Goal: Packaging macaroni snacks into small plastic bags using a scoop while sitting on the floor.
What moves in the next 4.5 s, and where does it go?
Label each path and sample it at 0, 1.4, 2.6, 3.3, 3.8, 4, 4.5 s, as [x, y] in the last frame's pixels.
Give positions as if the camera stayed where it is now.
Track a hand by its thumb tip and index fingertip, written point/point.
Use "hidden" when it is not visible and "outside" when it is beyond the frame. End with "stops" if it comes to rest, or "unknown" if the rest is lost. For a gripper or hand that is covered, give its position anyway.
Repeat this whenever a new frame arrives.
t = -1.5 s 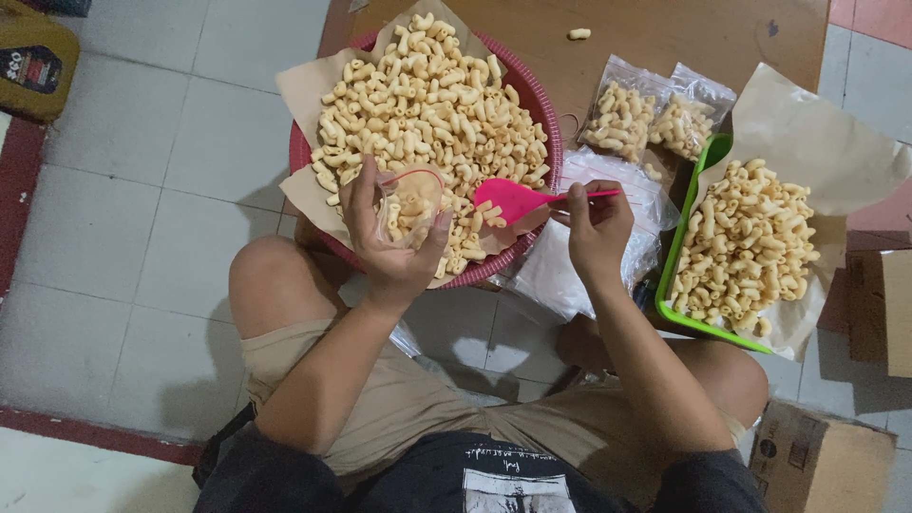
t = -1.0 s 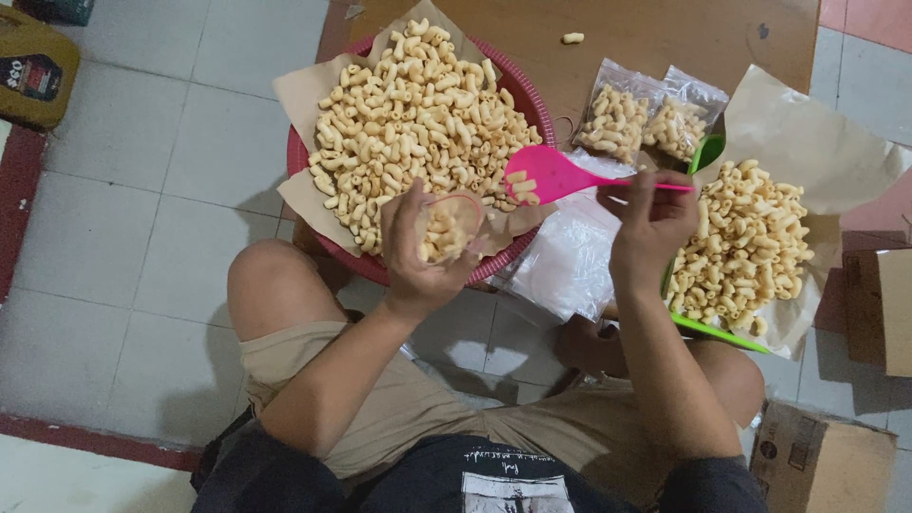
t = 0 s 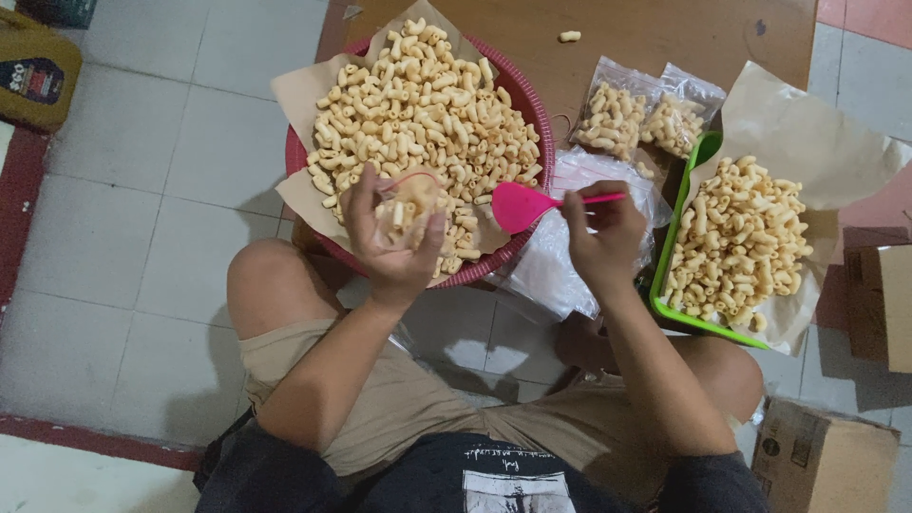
pink plastic scoop: [539, 204] [507, 214] [586, 182] [502, 208] [516, 194] [521, 197] [506, 205]
small clear zip bag of macaroni: [406, 212] [404, 211] [432, 215] [391, 203] [401, 205] stops
left hand: [439, 211]/[366, 162] [448, 213]/[372, 164] [462, 216]/[400, 163] [435, 204]/[346, 154] [445, 209]/[363, 157] stops
right hand: [569, 194]/[585, 193] [555, 192]/[557, 199] [667, 201]/[676, 195] [550, 189]/[551, 196] [574, 172]/[570, 184] [571, 177]/[573, 185] [554, 189]/[557, 194]

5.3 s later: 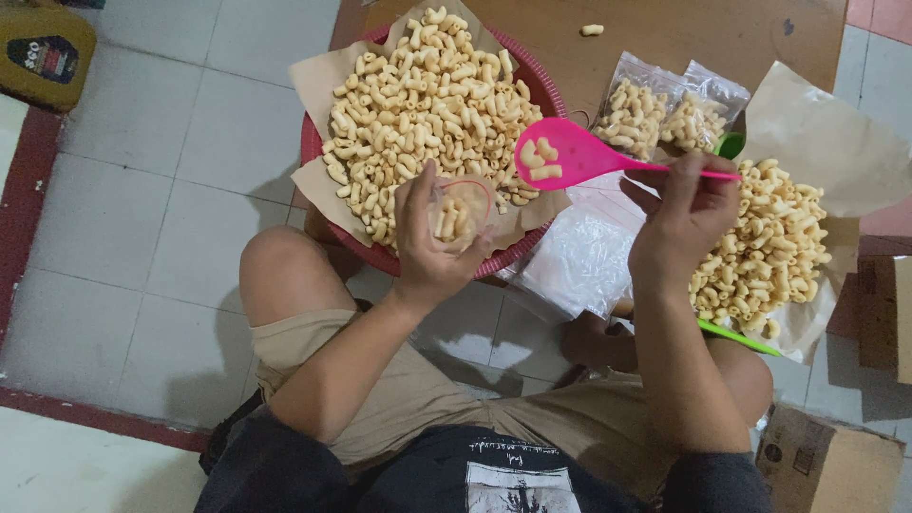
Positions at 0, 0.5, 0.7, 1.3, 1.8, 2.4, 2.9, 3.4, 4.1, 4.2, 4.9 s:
pink plastic scoop: [598, 158] [571, 204] [572, 185] [511, 207] [533, 198] [545, 215] [571, 196] [512, 213] [519, 203] [529, 198] [558, 212]
small clear zip bag of macaroni: [457, 215] [454, 213] [425, 202] [400, 196] [408, 197] [453, 224] [425, 205] [415, 202] [414, 202] [416, 202] [458, 221]
left hand: [497, 227]/[433, 163] [494, 220]/[428, 161] [462, 207]/[389, 149] [442, 200]/[358, 142] [453, 203]/[372, 145] [497, 226]/[434, 169] [465, 210]/[390, 153] [459, 207]/[379, 151] [460, 205]/[382, 151] [462, 207]/[383, 152] [499, 223]/[435, 168]
right hand: [699, 154]/[692, 164] [632, 262]/[654, 236] [621, 177]/[636, 179] [554, 187]/[557, 193] [598, 173]/[595, 183] [591, 253]/[619, 235] [610, 183]/[627, 186] [554, 191]/[558, 197] [578, 182]/[574, 193] [589, 177]/[584, 187] [610, 250]/[646, 232]

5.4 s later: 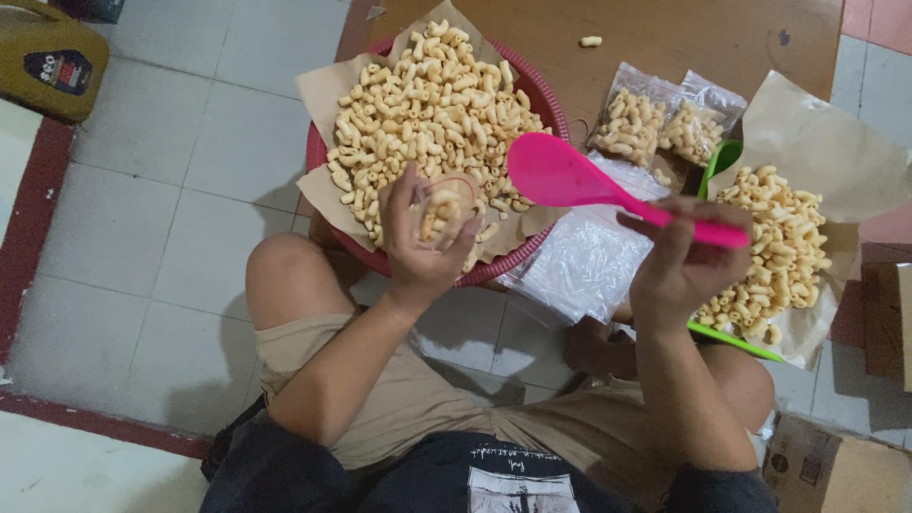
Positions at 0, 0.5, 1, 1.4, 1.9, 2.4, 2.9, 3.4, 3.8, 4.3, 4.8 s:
pink plastic scoop: [601, 187] [509, 219] [533, 201] [593, 184] [593, 188] [493, 215] [549, 195] [597, 162] [577, 206] [512, 214] [523, 209]
small clear zip bag of macaroni: [445, 212] [423, 201] [428, 205] [462, 221] [442, 216] [408, 203] [416, 208] [459, 221] [463, 222] [401, 198] [407, 201]
left hand: [472, 213]/[413, 162] [462, 208]/[387, 156] [469, 211]/[394, 157] [491, 227]/[437, 174] [477, 219]/[410, 167] [452, 204]/[369, 154] [458, 210]/[379, 157] [496, 229]/[437, 175] [498, 229]/[437, 176] [441, 200]/[357, 157] [448, 203]/[368, 157]
right hand: [685, 219]/[692, 207] [542, 199]/[548, 205] [599, 175]/[595, 187] [702, 201]/[706, 190] [664, 218]/[677, 208] [529, 207]/[536, 207] [617, 179]/[615, 188] [696, 179]/[693, 181] [637, 255]/[661, 236] [547, 202]/[554, 205] [580, 185]/[580, 196]

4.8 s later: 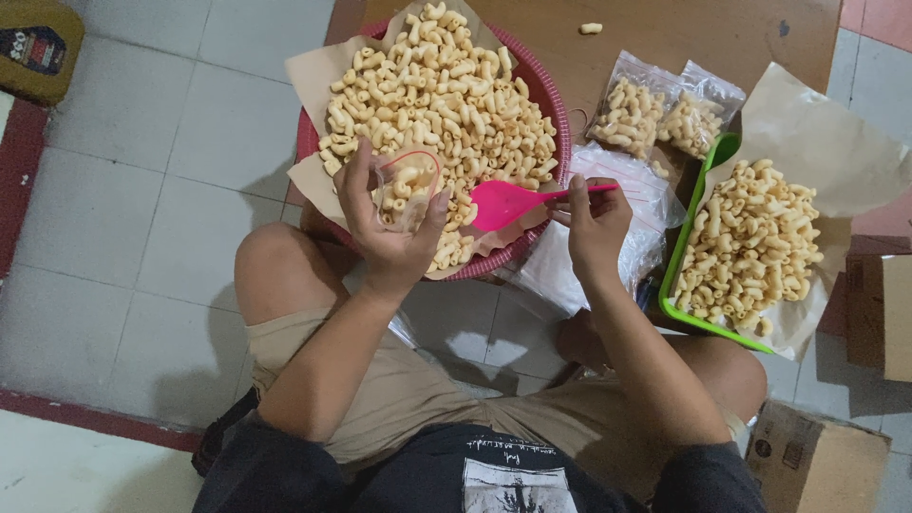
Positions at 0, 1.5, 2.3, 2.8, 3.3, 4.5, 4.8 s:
pink plastic scoop: [524, 201] [567, 208] [525, 207] [547, 187] stops
small clear zip bag of macaroni: [405, 191] [465, 225] [430, 202] [461, 221] [504, 209] [495, 232] [495, 233]
left hand: [447, 193]/[364, 144] [509, 227]/[445, 172] [469, 207]/[390, 153] [509, 234]/[435, 174] [509, 238]/[492, 185] [510, 215]/[501, 217] [511, 219]/[501, 228]
right hand: [581, 176]/[580, 187] [634, 247]/[658, 228] [565, 198]/[592, 193] [468, 270]/[490, 203] [510, 248]/[507, 204] [524, 211]/[513, 242] [526, 207]/[520, 238]

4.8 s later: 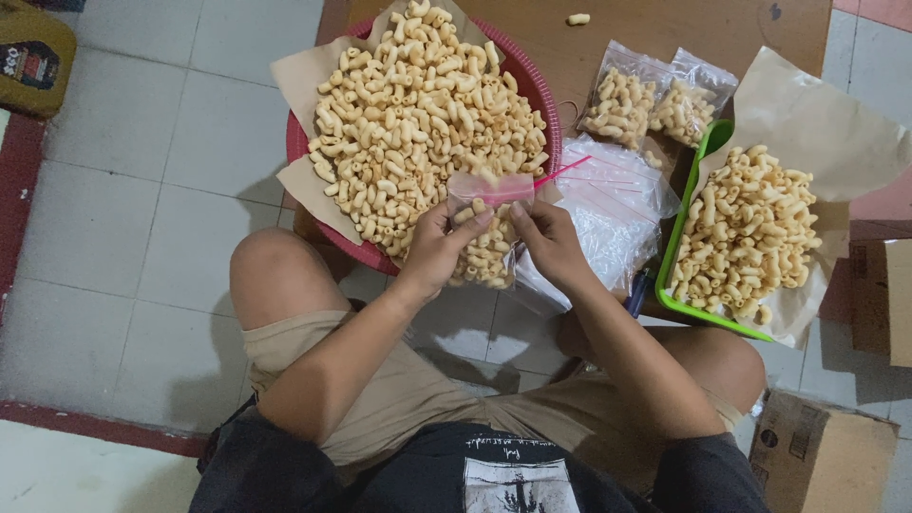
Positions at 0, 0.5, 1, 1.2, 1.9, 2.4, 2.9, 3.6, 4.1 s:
small clear zip bag of macaroni: [484, 232] [489, 232] [499, 232] [499, 237] [494, 241] [516, 245] [508, 242] [513, 248] [503, 215]
left hand: [498, 218]/[489, 227] [497, 220]/[487, 214] [493, 215]/[487, 227] [491, 215]/[492, 232] [477, 205]/[479, 243] [509, 236]/[503, 224] [495, 229]/[496, 215] [495, 234]/[499, 218] [495, 218]/[491, 198]
right hand: [514, 205]/[510, 236] [499, 230]/[498, 230] [516, 218]/[511, 215] [502, 232]/[502, 217] [498, 234]/[502, 228] [526, 209]/[522, 228] [534, 195]/[524, 227] [526, 198]/[517, 225] [511, 217]/[510, 217]

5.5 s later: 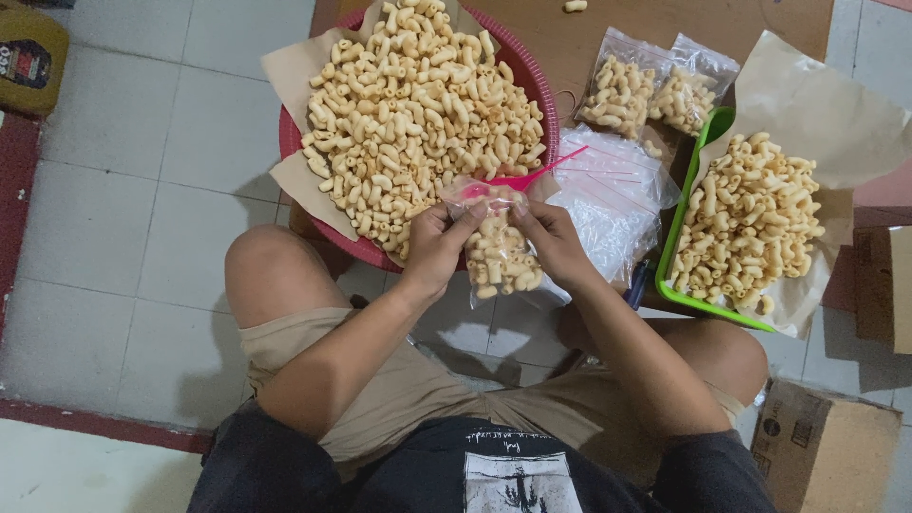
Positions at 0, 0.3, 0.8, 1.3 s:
left hand: [487, 207]/[479, 224] [495, 217]/[490, 215] [498, 223]/[488, 214] [504, 228]/[495, 219]
right hand: [518, 208]/[505, 236] [511, 213]/[500, 231] [518, 203]/[509, 222] [528, 194]/[522, 211]

